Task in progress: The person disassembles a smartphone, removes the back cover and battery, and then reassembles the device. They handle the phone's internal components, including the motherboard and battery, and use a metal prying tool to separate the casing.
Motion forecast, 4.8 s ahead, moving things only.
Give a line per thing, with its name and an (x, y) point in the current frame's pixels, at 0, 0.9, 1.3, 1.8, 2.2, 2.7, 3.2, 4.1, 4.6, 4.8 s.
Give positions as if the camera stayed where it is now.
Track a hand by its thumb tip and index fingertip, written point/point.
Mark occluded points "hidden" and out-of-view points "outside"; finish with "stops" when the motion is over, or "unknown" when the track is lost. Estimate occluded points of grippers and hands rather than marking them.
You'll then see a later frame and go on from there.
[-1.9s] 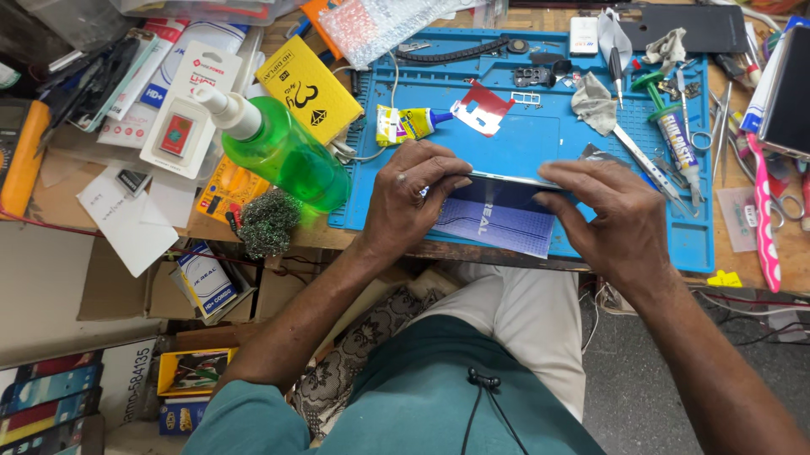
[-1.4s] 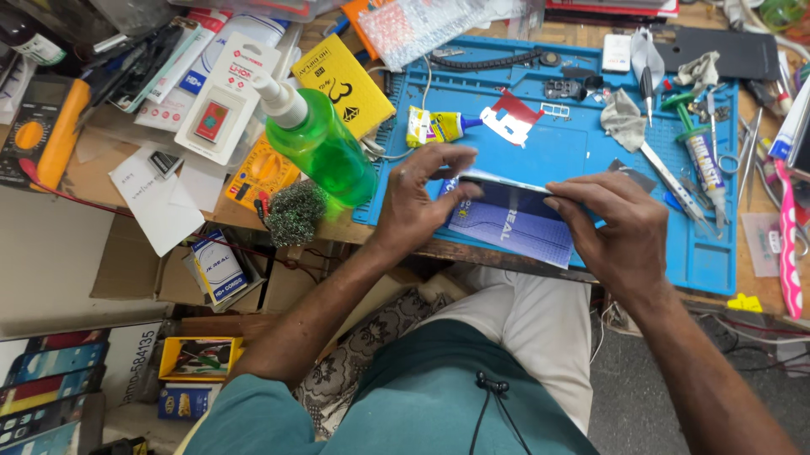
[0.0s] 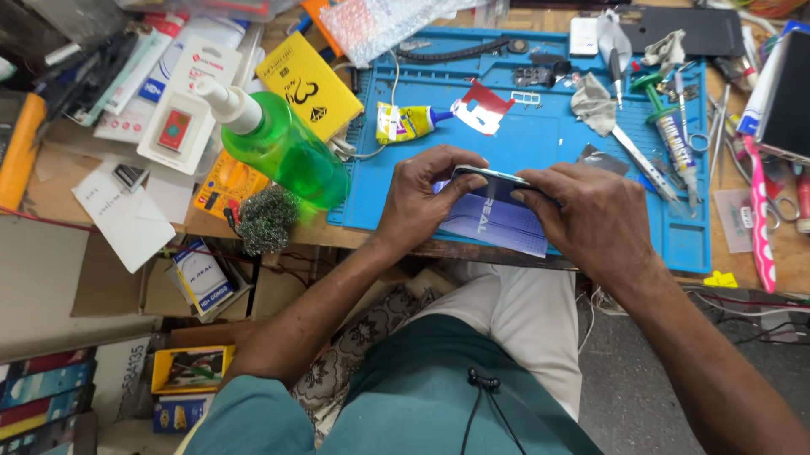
smartphone: (519, 188) (500, 190) (499, 192) (505, 192) (501, 195) (499, 188) (505, 160) (525, 170) (518, 150) (515, 145)
left hand: (483, 180)/(483, 163) (472, 185)/(478, 170) (473, 187)/(476, 176) (472, 146)/(478, 128) (493, 140)/(507, 129) (489, 136)/(501, 130) (474, 114)/(478, 96) (506, 182)/(511, 168) (502, 176)/(508, 150) (504, 188)/(505, 147)
right hand: (520, 196)/(522, 176) (499, 192)/(501, 175) (501, 195)/(503, 181) (522, 170)/(525, 162) (523, 171)/(520, 166) (518, 196)/(518, 157) (521, 196)/(520, 181) (557, 172)/(544, 196) (556, 207)/(541, 186) (554, 203)/(541, 180)

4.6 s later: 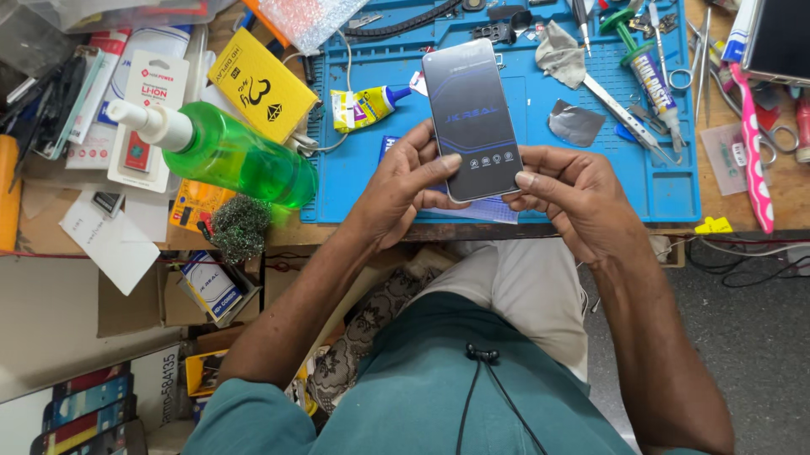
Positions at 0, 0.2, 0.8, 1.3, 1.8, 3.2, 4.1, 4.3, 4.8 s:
smartphone: (473, 120) (470, 115) (503, 137) (483, 157) (493, 152) (505, 152) (497, 156) (492, 148) (510, 152)
left hand: (454, 154)/(465, 122) (461, 166)/(462, 118) (469, 151)/(474, 126) (477, 162)/(476, 142) (480, 158)/(480, 141) (541, 154)/(508, 142) (519, 152)/(485, 134) (398, 124)/(394, 112) (473, 147)/(483, 126)
right hand: (524, 178)/(509, 156) (521, 173)/(509, 149) (548, 142)/(589, 81) (513, 161)/(511, 139) (532, 158)/(541, 132) (540, 157)/(548, 139) (539, 156)/(547, 135) (545, 154)/(555, 131) (549, 154)/(559, 130)

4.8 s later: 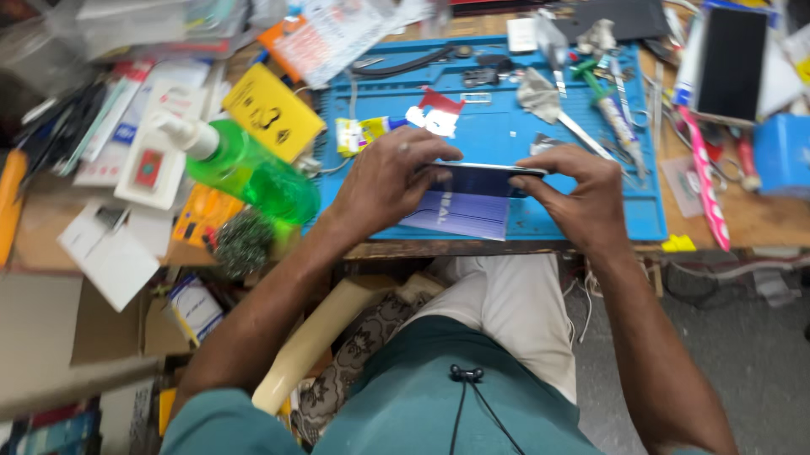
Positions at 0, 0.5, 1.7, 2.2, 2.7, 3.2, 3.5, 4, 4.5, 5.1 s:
smartphone: (481, 179) (484, 160) (412, 184) (405, 185) (411, 183) stops
small silver SIM tray: (475, 97) (475, 97) hidden (454, 82) (514, 90) (497, 128) (470, 161) (470, 160) (484, 144) (485, 149)
left hand: (448, 174)/(456, 156) (476, 160)/(479, 131) (435, 187)/(454, 166) (426, 186)/(428, 170) (432, 189)/(438, 169) (439, 184)/(447, 168) (437, 184)/(446, 168) (436, 185)/(447, 168) (438, 182)/(445, 168) (449, 186)/(449, 166)
right hand: (515, 182)/(522, 162) (528, 163)/(535, 142) (472, 97)/(467, 97) (462, 86)/(470, 82) (515, 105)/(511, 69) (499, 146)/(502, 113) (472, 164)/(470, 142) (480, 164)/(467, 144) (493, 144)/(491, 124) (494, 149)/(496, 128)

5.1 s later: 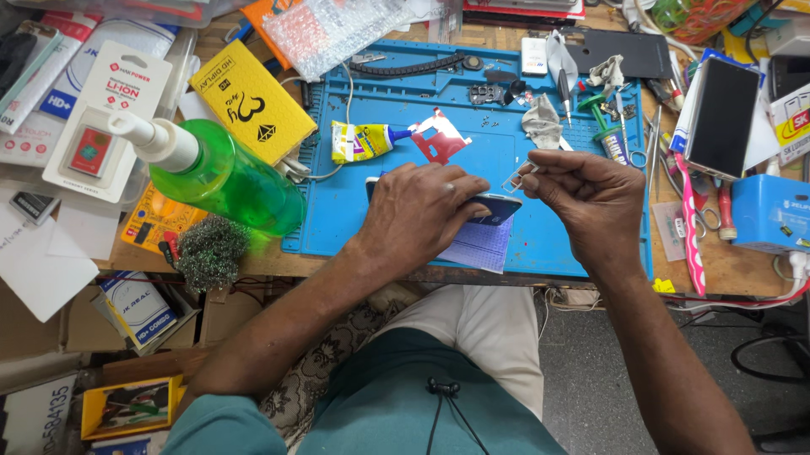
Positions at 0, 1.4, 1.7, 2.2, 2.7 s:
smartphone: (444, 201) (506, 153) (508, 157) (458, 209) (463, 208)
left hand: (482, 213)/(482, 192) (478, 138)/(478, 124) (445, 141)/(439, 106) (425, 258)/(429, 198) (428, 260)/(435, 203)
right hand: (530, 179)/(534, 157) (538, 209)/(550, 161) (517, 200)/(534, 198) (463, 257)/(461, 224) (456, 292)/(463, 232)

